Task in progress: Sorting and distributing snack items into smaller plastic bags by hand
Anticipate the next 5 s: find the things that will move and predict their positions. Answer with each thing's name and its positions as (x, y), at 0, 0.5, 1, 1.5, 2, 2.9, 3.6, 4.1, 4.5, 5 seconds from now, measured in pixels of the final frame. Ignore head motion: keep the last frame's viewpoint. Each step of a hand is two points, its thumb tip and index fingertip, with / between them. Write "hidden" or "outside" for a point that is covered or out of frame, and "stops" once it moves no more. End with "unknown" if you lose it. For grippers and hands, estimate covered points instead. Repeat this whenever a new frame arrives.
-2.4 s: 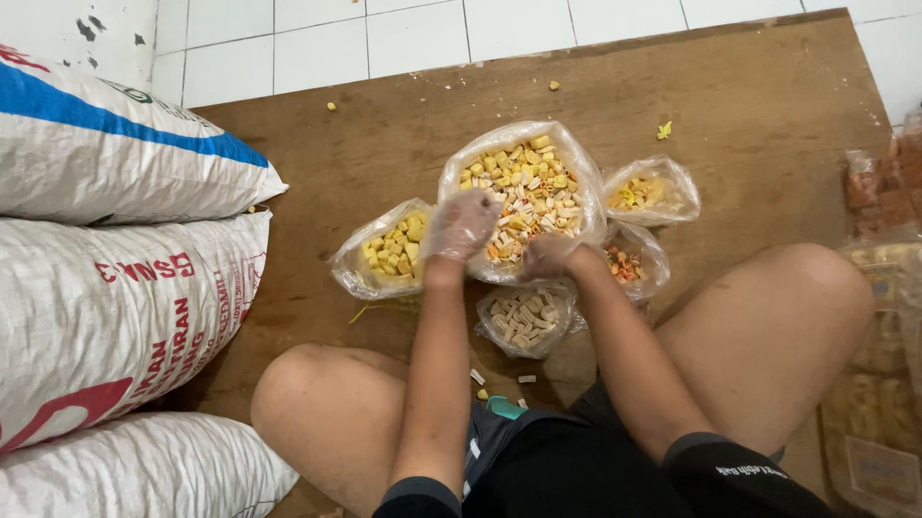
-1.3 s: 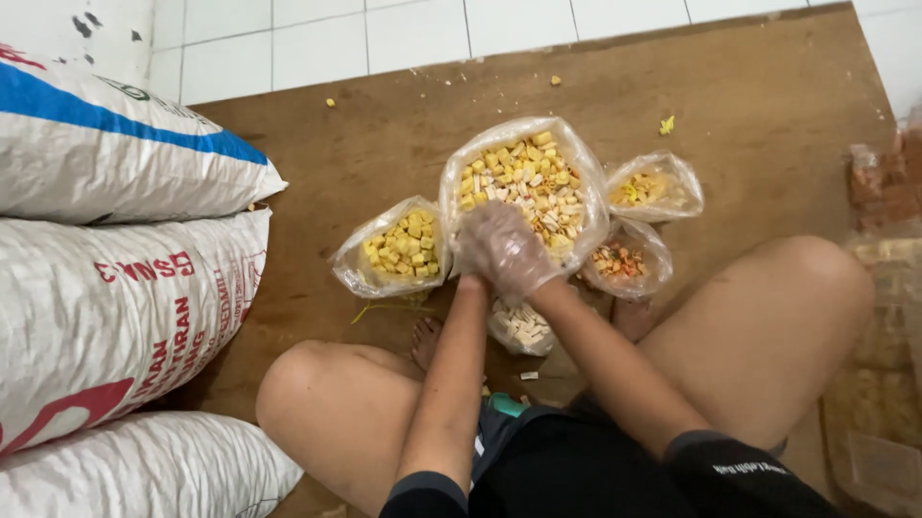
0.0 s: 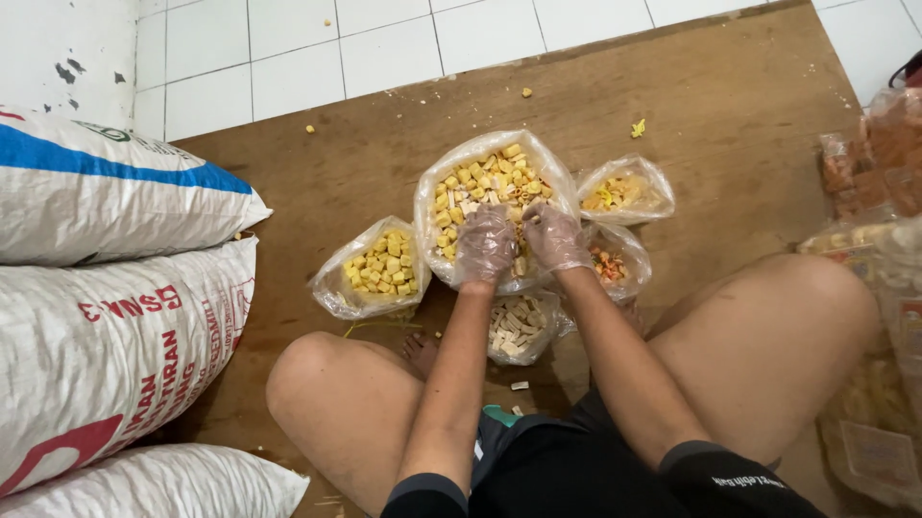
left hand: (515, 236)/(502, 222) (505, 228)/(506, 226) (509, 280)/(504, 289) (468, 251)/(469, 252) (510, 229)/(517, 210) (495, 231)/(495, 226) (506, 218)/(493, 210) (495, 213)/(492, 215) (491, 273)/(488, 275) (485, 244)/(488, 245)
right hand: (524, 228)/(522, 223) (517, 234)/(517, 226) (511, 225)/(515, 222) (507, 282)/(507, 286) (523, 228)/(527, 221) (511, 217)/(512, 205) (497, 216)/(495, 202) (493, 228)/(498, 211) (498, 224)/(493, 214) (513, 224)/(520, 216)

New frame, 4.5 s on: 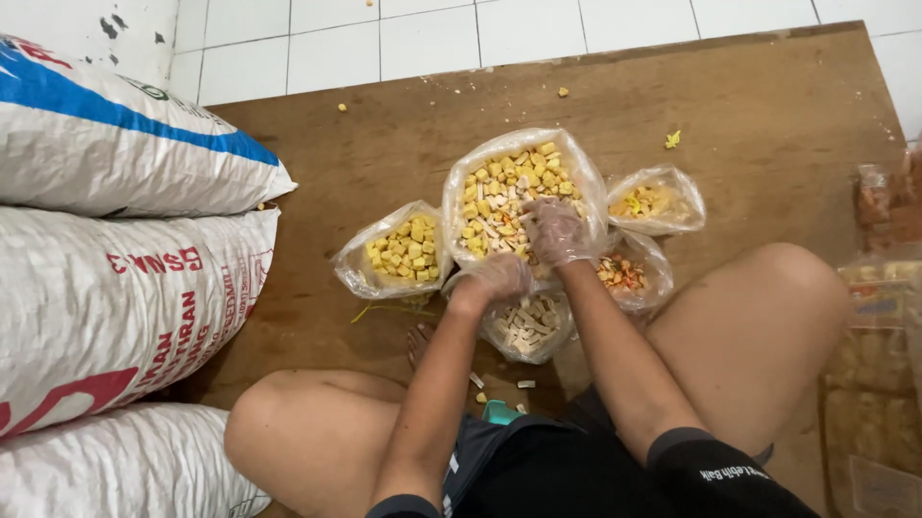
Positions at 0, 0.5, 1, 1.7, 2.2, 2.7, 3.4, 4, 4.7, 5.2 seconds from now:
left hand: (514, 274)/(510, 275) (509, 244)/(511, 245) (516, 217)/(510, 205) (529, 223)/(518, 210) (533, 229)/(531, 204) (523, 223)/(522, 204) (506, 214)/(511, 203) (528, 292)/(524, 297) (522, 227)/(521, 212) (526, 236)/(532, 221)
right hand: (524, 225)/(520, 214) (539, 227)/(546, 219) (535, 284)/(542, 285) (536, 237)/(539, 217) (534, 225)/(537, 218) (534, 223)/(539, 216) (529, 231)/(532, 216) (532, 216)/(532, 214) (539, 251)/(540, 253) (561, 237)/(562, 223)

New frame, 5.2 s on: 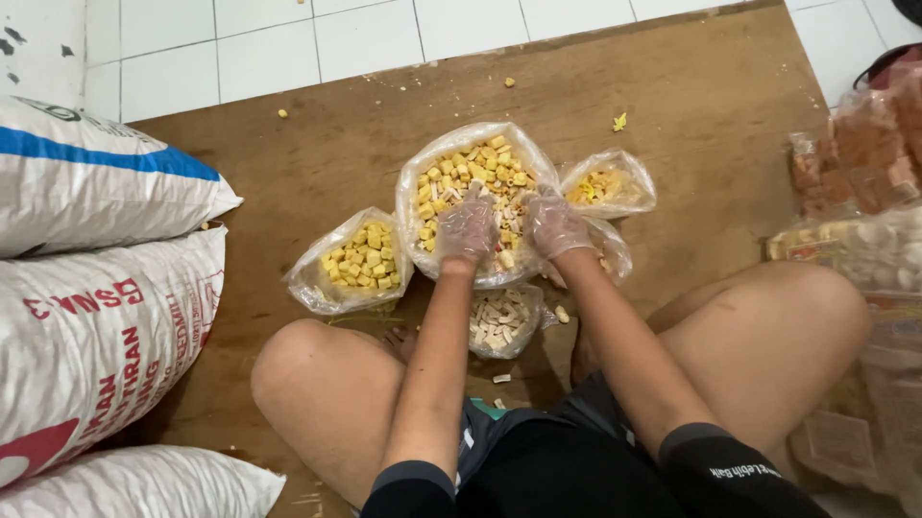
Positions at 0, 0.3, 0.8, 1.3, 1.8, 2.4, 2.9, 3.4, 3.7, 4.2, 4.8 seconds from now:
left hand: (487, 228)/(492, 213) (489, 213)/(491, 207) (483, 257)/(480, 259) (490, 241)/(483, 247) (500, 230)/(492, 230) (492, 242)/(493, 246) (479, 221)/(466, 204) (487, 209)/(464, 190) (502, 216)/(498, 224) (490, 295)/(487, 295) (474, 231)/(465, 228)
right hand: (522, 226)/(521, 212) (535, 216)/(533, 213) (518, 200)/(514, 198) (491, 226)/(491, 209) (512, 290)/(513, 279) (499, 226)/(503, 209) (512, 229)/(510, 220) (515, 221)/(517, 210) (518, 215)/(519, 207) (504, 255)/(507, 253) (491, 224)/(496, 218)

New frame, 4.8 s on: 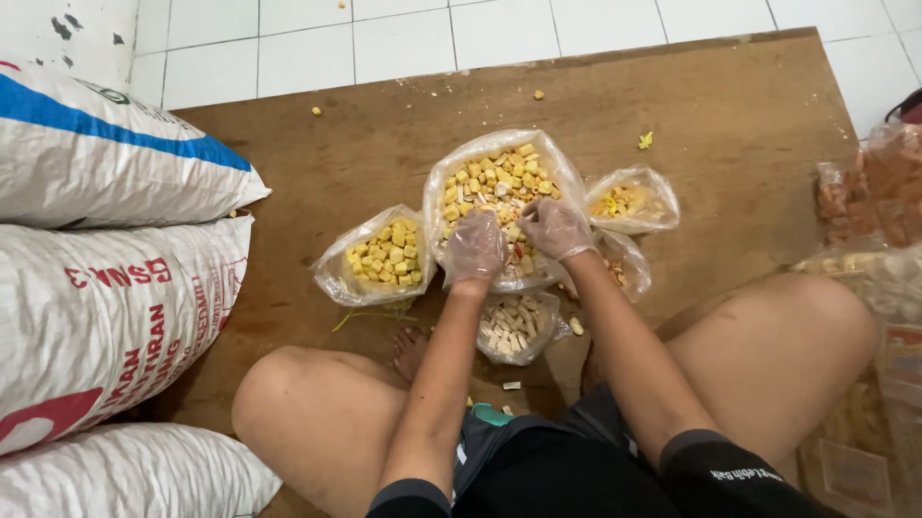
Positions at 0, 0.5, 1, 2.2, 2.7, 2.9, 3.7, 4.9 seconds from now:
white snack stick: hidden hidden hidden hidden hidden (520, 218) (526, 187) hidden
left hand: (496, 237)/(487, 234) (499, 226)/(500, 220) (491, 242)/(497, 229) (507, 225)/(503, 228) (519, 218)/(513, 206) (529, 223)/(524, 211) (522, 256)/(518, 250) (485, 210)/(477, 205)
right hand: (514, 231)/(518, 226) (499, 209)/(500, 192) (503, 203)/(501, 203) (505, 221)/(513, 223) (511, 204)/(517, 202) (519, 200)/(522, 197) (527, 184)/(531, 174) (512, 225)/(514, 218)

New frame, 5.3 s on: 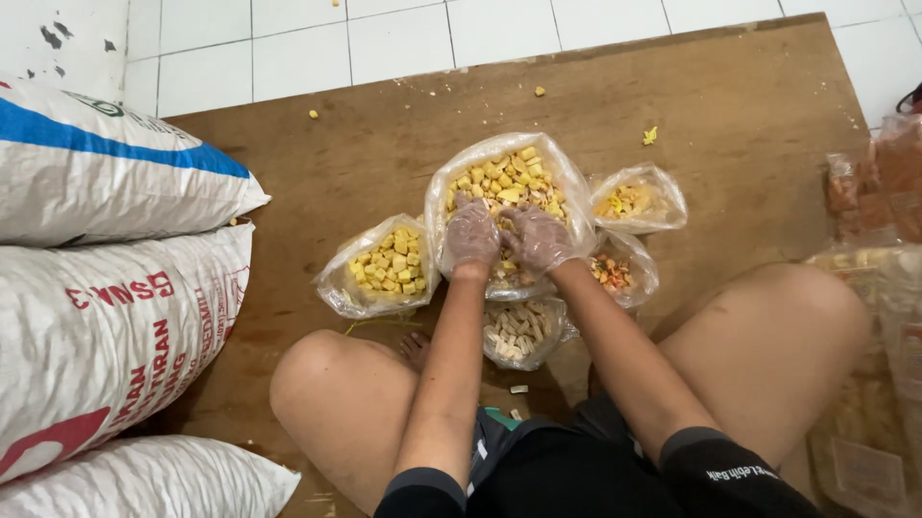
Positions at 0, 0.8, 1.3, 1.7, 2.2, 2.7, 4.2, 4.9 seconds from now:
left hand: (482, 224)/(475, 216) (496, 222)/(494, 216) (491, 212)/(480, 198) (509, 278)/(508, 277) (485, 238)/(488, 239) (490, 223)/(480, 217) (498, 200)/(494, 190) (526, 219)/(533, 210)
right hand: (502, 233)/(501, 215) (501, 231)/(499, 229) (508, 200)/(514, 187) (523, 193)/(527, 188) (513, 290)/(510, 286) (512, 244)/(518, 245) (531, 198)/(537, 186) (546, 194)/(551, 185)

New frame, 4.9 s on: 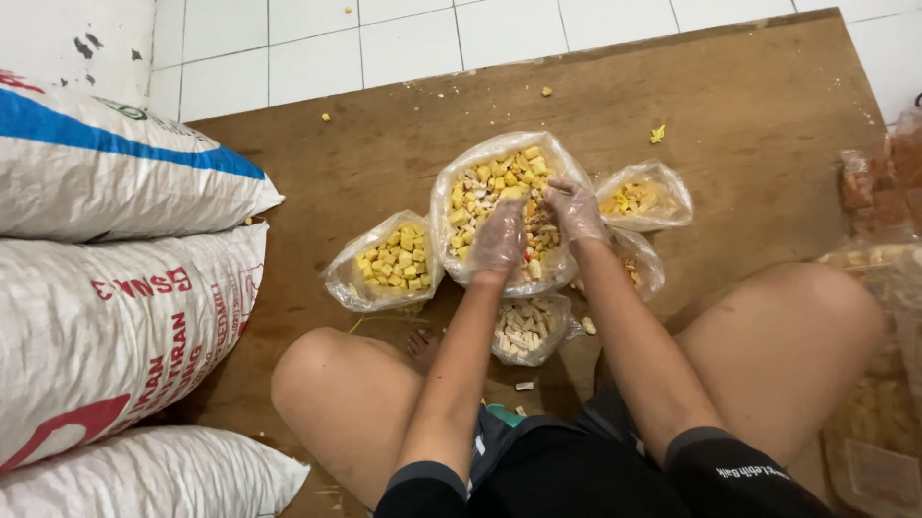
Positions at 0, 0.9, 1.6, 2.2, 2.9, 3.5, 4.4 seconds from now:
left hand: (525, 216)/(532, 207) (504, 235)/(507, 236) (456, 228)/(455, 224) (392, 213)/(389, 226) (492, 213)/(473, 195) (494, 220)/(491, 211) (481, 199)/(464, 189)
right hand: (546, 192)/(551, 183) (535, 190)/(540, 187) (514, 200)/(517, 194) (425, 253)/(417, 229) (515, 232)/(536, 223) (549, 233)/(546, 235) (512, 196)/(514, 179)

